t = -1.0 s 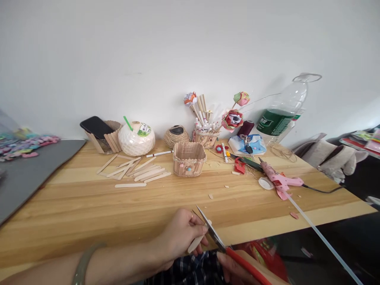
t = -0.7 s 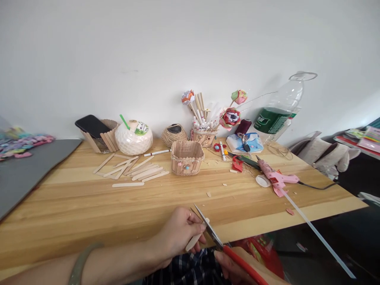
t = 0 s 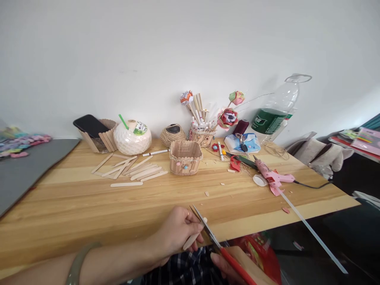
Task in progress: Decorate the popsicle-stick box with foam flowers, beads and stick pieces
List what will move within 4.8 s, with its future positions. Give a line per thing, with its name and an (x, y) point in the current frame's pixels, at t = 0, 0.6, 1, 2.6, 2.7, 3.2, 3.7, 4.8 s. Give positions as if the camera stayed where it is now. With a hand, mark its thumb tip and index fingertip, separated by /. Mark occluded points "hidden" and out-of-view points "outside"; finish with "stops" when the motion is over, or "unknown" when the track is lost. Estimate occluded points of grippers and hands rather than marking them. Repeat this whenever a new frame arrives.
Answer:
scissors with red and yellow handles: (217, 244) (216, 243) (216, 246) hidden (225, 202) (217, 203) (226, 188) (227, 190)
wooden popsicle stick: (193, 237) (192, 240) (193, 242) hidden hidden hidden (156, 177) (156, 177)
small cut piece of popsicle stick: hidden hidden hidden (192, 179) (195, 179) (195, 179) (203, 197) (206, 206)
left hand: (202, 225)/(202, 232) (210, 226)/(201, 239) (209, 227)/(201, 237) (193, 179)/(190, 180) (196, 178)/(192, 179) (194, 177)/(191, 178) (204, 197)/(200, 200) (210, 203)/(206, 208)

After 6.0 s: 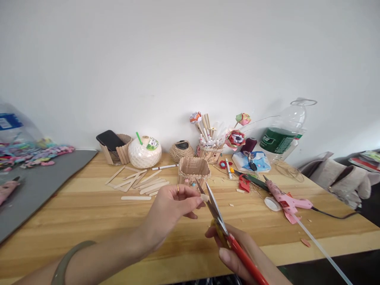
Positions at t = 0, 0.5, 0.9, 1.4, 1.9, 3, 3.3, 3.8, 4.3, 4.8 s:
right hand: (217, 250)/(208, 242) (214, 249)/(202, 234) (212, 247)/(202, 231) (214, 244)/(207, 239) (211, 241)/(210, 242) (212, 244)/(209, 243) (209, 241)/(217, 248) (204, 242)/(223, 251) (203, 242)/(224, 252) (201, 244)/(227, 252)

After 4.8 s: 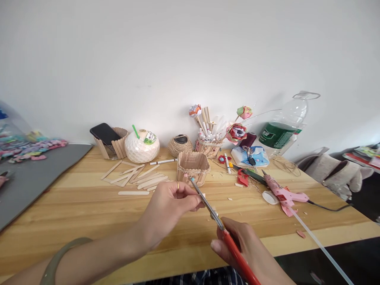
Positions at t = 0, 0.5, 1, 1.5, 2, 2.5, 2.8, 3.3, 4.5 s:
scissors with red and yellow handles: (221, 226) (220, 225) (256, 214) (249, 207) (239, 204) (239, 204) (241, 204) (244, 204) hidden
wooden popsicle stick: hidden hidden (161, 189) (161, 189) (161, 189) (161, 189) (161, 189) (161, 189) (169, 184)
small cut piece of popsicle stick: (202, 197) (203, 196) (205, 205) (191, 215) (192, 216) (193, 216) (194, 212) stops
left hand: (203, 198)/(204, 203) (204, 200)/(205, 205) (207, 204)/(207, 210) (192, 211)/(191, 214) (192, 212)/(195, 216) (193, 212)/(195, 217) (193, 208)/(195, 210) (193, 206)/(192, 208) (163, 183)/(164, 187)
right hand: (201, 239)/(227, 247) (206, 239)/(230, 249) (249, 223)/(253, 241) (248, 215)/(262, 226) (243, 212)/(252, 220) (242, 212)/(249, 218) (245, 213)/(252, 220) (246, 212)/(252, 216) unknown

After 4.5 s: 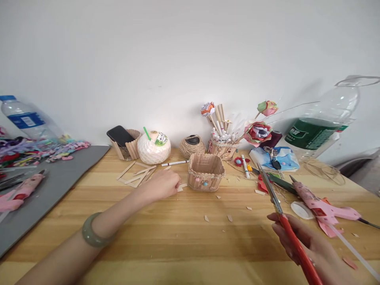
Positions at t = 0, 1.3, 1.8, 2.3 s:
scissors with red and yellow handles: hidden (283, 256) (245, 255) (242, 254)
wooden popsicle stick: (180, 188) (214, 217) (223, 233) (225, 234)
left hand: (174, 187)/(175, 191) (226, 215)/(215, 209) (234, 231)/(220, 227) (233, 231)/(220, 226)

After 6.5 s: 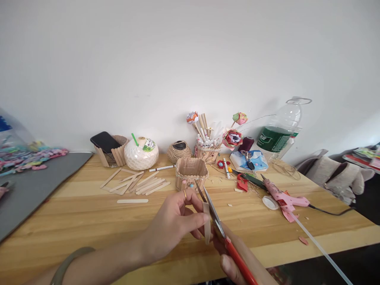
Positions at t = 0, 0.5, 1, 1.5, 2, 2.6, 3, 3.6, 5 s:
scissors with red and yellow handles: (221, 234) (223, 234) (225, 234) (236, 218) (253, 208) (221, 235) (218, 234) (218, 230) hidden
wooden popsicle stick: (207, 222) (205, 222) (202, 223) (204, 211) (205, 209) (196, 199) (195, 199) (193, 202) (193, 198)
left hand: (212, 216)/(202, 216) (210, 217)/(202, 215) (209, 216)/(201, 215) (205, 211)/(206, 212) (212, 216)/(205, 207) (206, 203)/(204, 207) (204, 202)/(206, 206) (204, 202)/(204, 208) (202, 203)/(200, 207)

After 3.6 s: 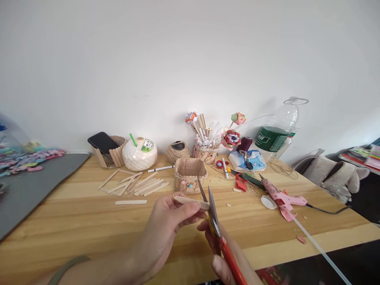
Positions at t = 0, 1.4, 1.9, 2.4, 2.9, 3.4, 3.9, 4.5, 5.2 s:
scissors with red and yellow handles: (217, 231) hidden (233, 218) (248, 210) (261, 195) (228, 231) (226, 228) (225, 232) (224, 232)
wooden popsicle stick: (191, 203) (192, 198) (193, 196) (207, 219) (204, 214) (201, 207) (203, 208) (201, 212) (198, 214)
left hand: (202, 203)/(203, 209) (200, 203)/(198, 208) (202, 198)/(200, 203) (213, 225)/(207, 229) (211, 218)/(210, 222) (206, 208)/(205, 212) (208, 211)/(208, 214) (208, 214)/(206, 218) (205, 215)/(207, 219)

